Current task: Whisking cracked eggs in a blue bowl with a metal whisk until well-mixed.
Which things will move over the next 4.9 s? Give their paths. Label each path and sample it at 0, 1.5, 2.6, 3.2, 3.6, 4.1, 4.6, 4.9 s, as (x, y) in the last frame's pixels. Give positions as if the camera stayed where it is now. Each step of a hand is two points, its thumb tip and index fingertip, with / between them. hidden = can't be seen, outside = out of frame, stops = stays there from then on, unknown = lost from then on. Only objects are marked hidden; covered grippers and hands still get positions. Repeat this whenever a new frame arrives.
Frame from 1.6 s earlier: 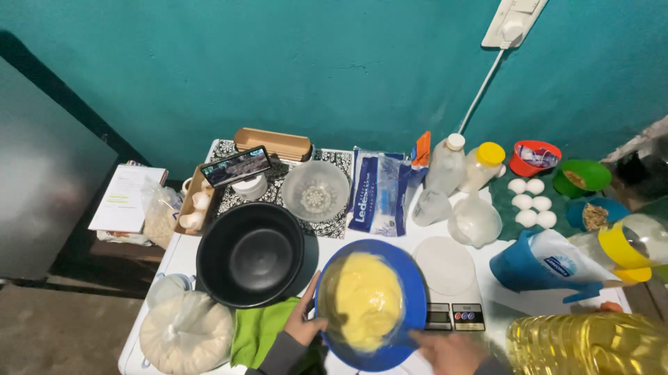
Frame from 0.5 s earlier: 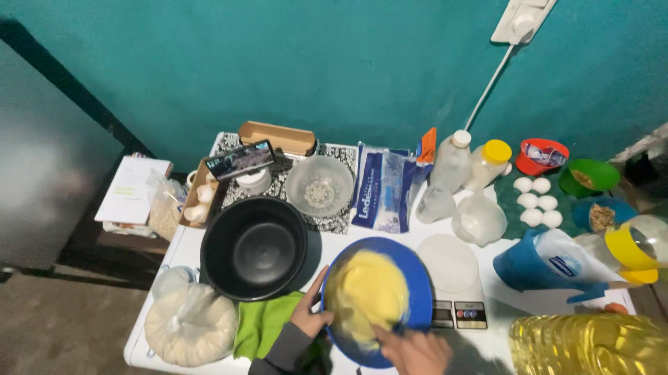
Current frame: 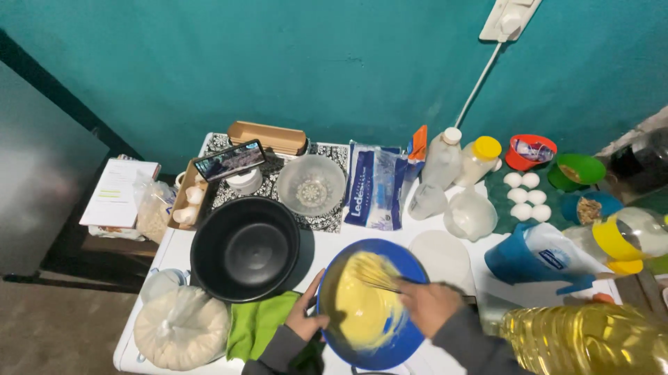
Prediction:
metal whisk: (382, 279) (373, 289) (369, 280) (395, 276) (382, 320) (388, 314) (387, 310) (367, 340)
left hand: (323, 323)/(321, 270) (320, 318)/(330, 263) (321, 299)/(345, 252) (330, 322)/(316, 269) stops
right hand: (405, 320)/(398, 305) (399, 322)/(394, 309) (398, 299)/(392, 289) (410, 303)/(401, 292) (396, 317)/(389, 296) (400, 334)/(394, 318) (404, 341)/(395, 320) (400, 344)/(392, 325)

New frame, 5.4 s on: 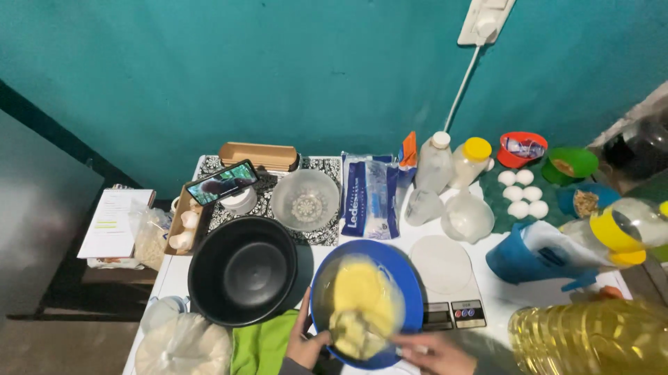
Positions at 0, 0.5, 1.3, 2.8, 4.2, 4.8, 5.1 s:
metal whisk: (374, 337) (387, 317) (391, 316) (378, 345) (378, 330) (380, 331) (377, 344)

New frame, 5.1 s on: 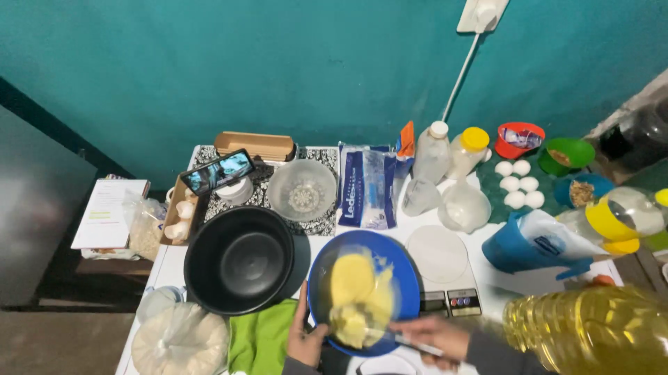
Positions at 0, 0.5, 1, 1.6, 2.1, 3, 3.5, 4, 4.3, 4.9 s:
metal whisk: (376, 332) (383, 300) (392, 281) (376, 326) (373, 333) (385, 312) (377, 328) (375, 328) (386, 293) (384, 315)

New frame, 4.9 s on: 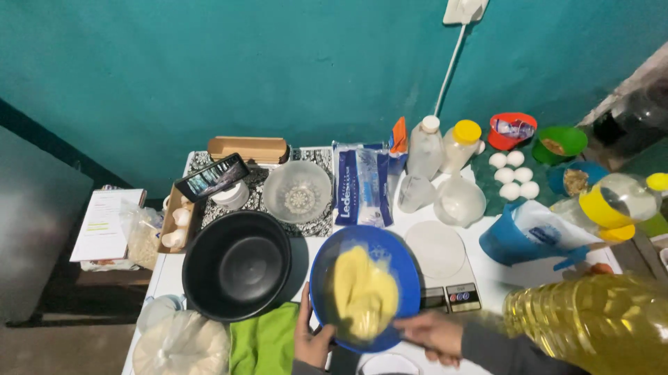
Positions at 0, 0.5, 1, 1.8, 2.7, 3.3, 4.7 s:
blue mixing bowl: (365, 289) (365, 292) (362, 296) (357, 277) (355, 270) (347, 277) (356, 285)
metal whisk: (384, 322) (379, 333) (372, 331) (391, 265) (385, 276) (381, 264) (373, 293)
left hand: (333, 330)/(306, 284) (333, 329)/(307, 283) (328, 332)/(303, 284) (332, 317)/(301, 291) (325, 311)/(311, 304) (317, 318)/(293, 281) (327, 326)/(299, 288)
right hand: (412, 316)/(397, 306) (409, 320)/(395, 310) (405, 318)/(393, 309) (446, 302)/(421, 272) (408, 304)/(399, 265) (401, 279)/(389, 265) (403, 311)/(388, 299)

